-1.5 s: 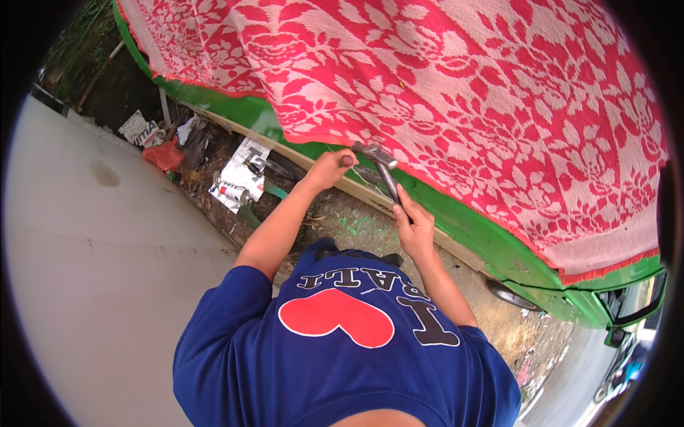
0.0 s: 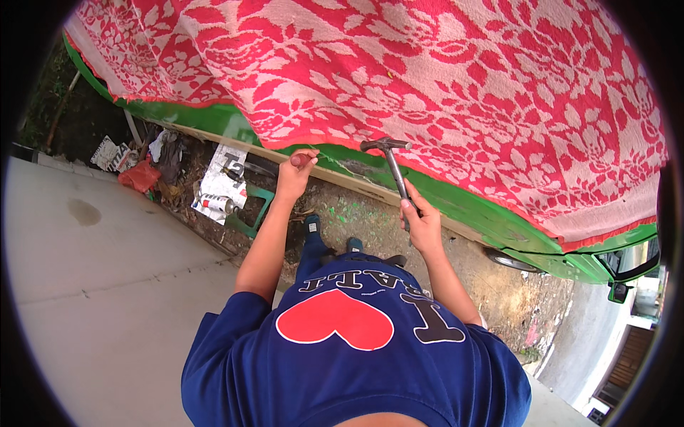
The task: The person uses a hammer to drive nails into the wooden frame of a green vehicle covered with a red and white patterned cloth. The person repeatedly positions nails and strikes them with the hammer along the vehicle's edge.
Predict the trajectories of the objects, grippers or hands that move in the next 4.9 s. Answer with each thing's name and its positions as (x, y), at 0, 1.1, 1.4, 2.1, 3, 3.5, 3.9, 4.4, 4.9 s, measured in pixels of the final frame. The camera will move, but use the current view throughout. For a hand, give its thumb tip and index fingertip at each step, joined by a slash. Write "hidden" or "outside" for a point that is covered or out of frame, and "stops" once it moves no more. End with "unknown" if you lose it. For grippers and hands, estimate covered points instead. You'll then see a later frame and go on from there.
metal claw hammer: (394, 169) (386, 168) (381, 160) (388, 161) (367, 169) (380, 167) (372, 169) (352, 170) (366, 162)
chisel with reddish-brown handle: (300, 160) (322, 151) (337, 146) (313, 155) (315, 159) (313, 153) (320, 159) (320, 154) (314, 153)
left hand: (315, 159)/(313, 156) (330, 158)/(327, 151) (338, 153)/(337, 146) (324, 157)/(324, 154) (322, 163)/(323, 157) (325, 157)/(323, 151) (327, 162)/(328, 154) (328, 157)/(326, 147) (325, 155)/(323, 149)
right hand: (401, 202)/(403, 181) (396, 202)/(398, 180) (389, 195)/(391, 172) (395, 195)/(398, 173) (383, 199)/(383, 176) (391, 199)/(392, 176) (385, 200)/(386, 177) (376, 200)/(372, 177) (379, 196)/(378, 173)

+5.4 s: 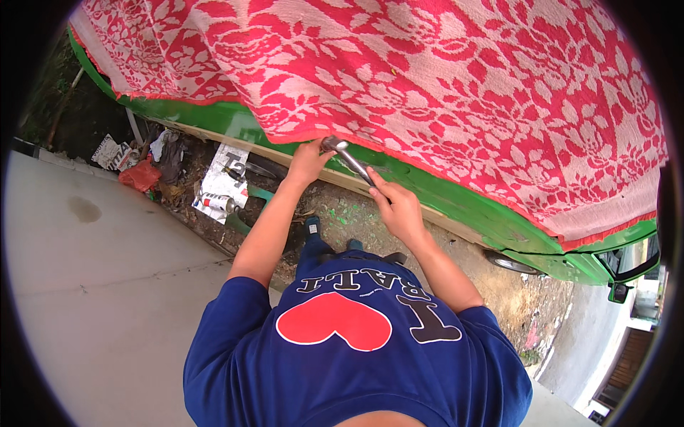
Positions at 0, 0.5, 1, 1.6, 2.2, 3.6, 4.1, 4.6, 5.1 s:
metal claw hammer: (353, 163) (372, 156) (373, 158) (370, 155) (366, 155) (383, 159) (367, 158) (362, 150) (374, 142)
chisel with reddish-brown handle: (324, 148) (319, 150) (304, 149) (304, 146) (304, 146) (321, 155) (328, 152) (328, 144) (333, 143)
left hand: (332, 150)/(328, 144) (331, 153)/(326, 151) (322, 151)/(317, 149) (322, 148)/(314, 145) (323, 148)/(315, 146) (335, 158)/(330, 155) (340, 157)/(332, 150) stops
right hand: (373, 191)/(372, 168) (381, 187)/(383, 164) (384, 190)/(385, 167) (382, 188)/(383, 165) (379, 187)/(378, 164) (394, 190)/(395, 168) (383, 190)/(382, 164) (380, 178)/(378, 156) (383, 177)/(385, 154)

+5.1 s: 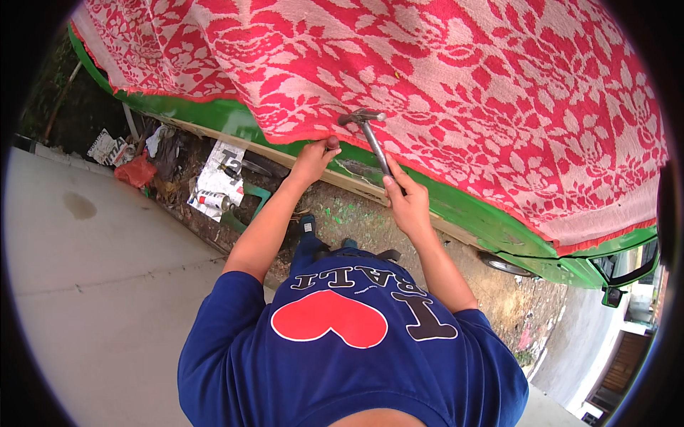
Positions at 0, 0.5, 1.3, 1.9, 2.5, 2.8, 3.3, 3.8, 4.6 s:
metal claw hammer: (374, 144) (363, 151) (379, 156) (360, 152) (358, 154) (371, 155) (384, 155) (352, 158) (362, 161)
chisel with reddish-brown handle: (331, 143) (327, 144) (318, 145) (323, 147) (326, 150) (317, 152) (315, 150) (325, 150) (313, 162)
right hand: (382, 180)/(384, 157) (379, 182)/(379, 159) (387, 185)/(387, 164) (375, 186)/(371, 160) (373, 186)/(371, 162) (385, 187)/(385, 163) (394, 188)/(395, 166) (369, 186)/(368, 162) (376, 188)/(375, 167)

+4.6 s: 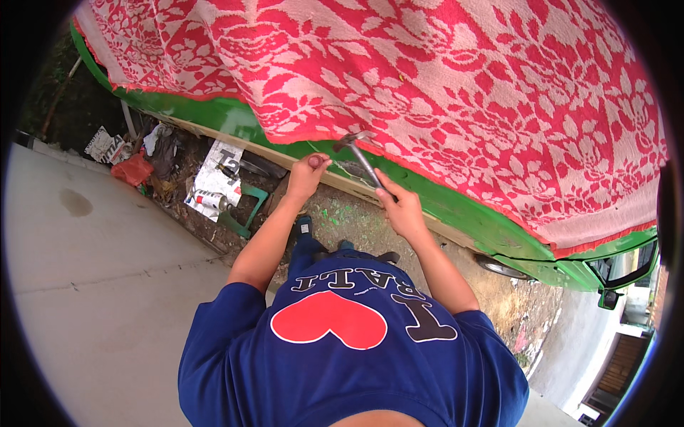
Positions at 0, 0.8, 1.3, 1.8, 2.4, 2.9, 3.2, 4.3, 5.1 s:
metal claw hammer: (363, 162) (375, 159) (369, 160) (367, 168) (366, 166) (369, 162) (359, 165) (386, 169) (374, 168)
chisel with reddish-brown handle: (313, 162) (327, 153) (331, 154) (323, 158) (323, 153) (327, 155) (327, 155) (324, 160) (321, 161)
right hand: (376, 190)/(376, 168) (386, 193)/(387, 169) (380, 193)/(381, 168) (379, 198)/(380, 178) (379, 200)/(379, 176) (379, 195)/(381, 171) (372, 197)/(371, 173) (395, 200)/(396, 179) (385, 201)/(387, 178)

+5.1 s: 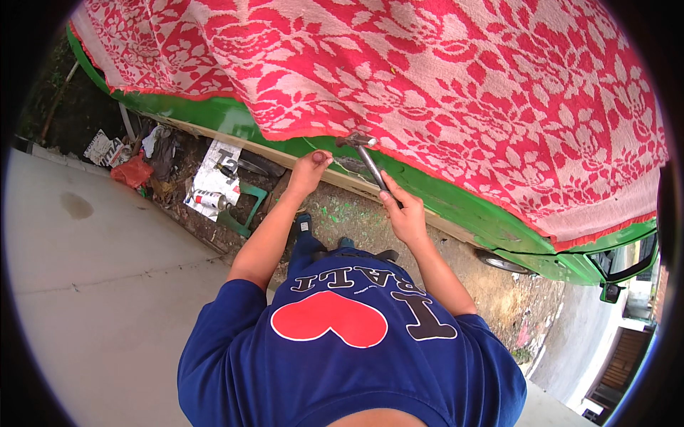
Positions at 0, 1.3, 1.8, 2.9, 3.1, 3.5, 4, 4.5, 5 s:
metal claw hammer: (370, 163) (362, 170) (367, 160) (392, 152) (387, 154) (375, 145) (370, 150) (365, 148) (380, 145)
chisel with reddish-brown handle: (317, 158) (311, 156) (305, 160) (326, 158) (331, 157) (332, 151) (330, 155) (329, 152) (309, 162)
right hand: (381, 195)/(383, 173) (364, 205)/(372, 184) (371, 194)/(377, 174) (412, 181)/(406, 161) (409, 182)/(402, 161) (398, 171)/(388, 150) (397, 170)/(385, 149) (397, 168)/(385, 148) (403, 172)/(396, 152)

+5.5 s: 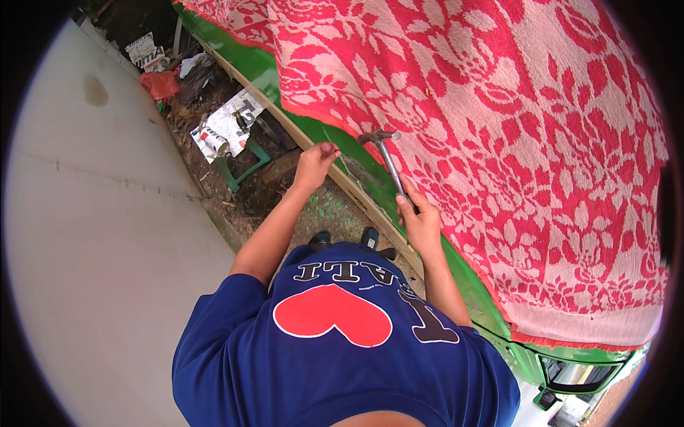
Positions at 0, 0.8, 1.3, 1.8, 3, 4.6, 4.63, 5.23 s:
metal claw hammer: (389, 163) (375, 158) (366, 157) (379, 158) (378, 165) (378, 170) (378, 171) (347, 163)
chisel with reddish-brown handle: (326, 149) (339, 145) (341, 146) (331, 150) (340, 147) (307, 141) (307, 140) (317, 139)
right hand: (396, 199)/(400, 177) (381, 194)/(385, 170) (377, 190)/(379, 167) (386, 192)/(389, 169) (383, 201)/(388, 179) (382, 203)/(389, 180) (382, 203)/(389, 181) (363, 186)/(362, 164)

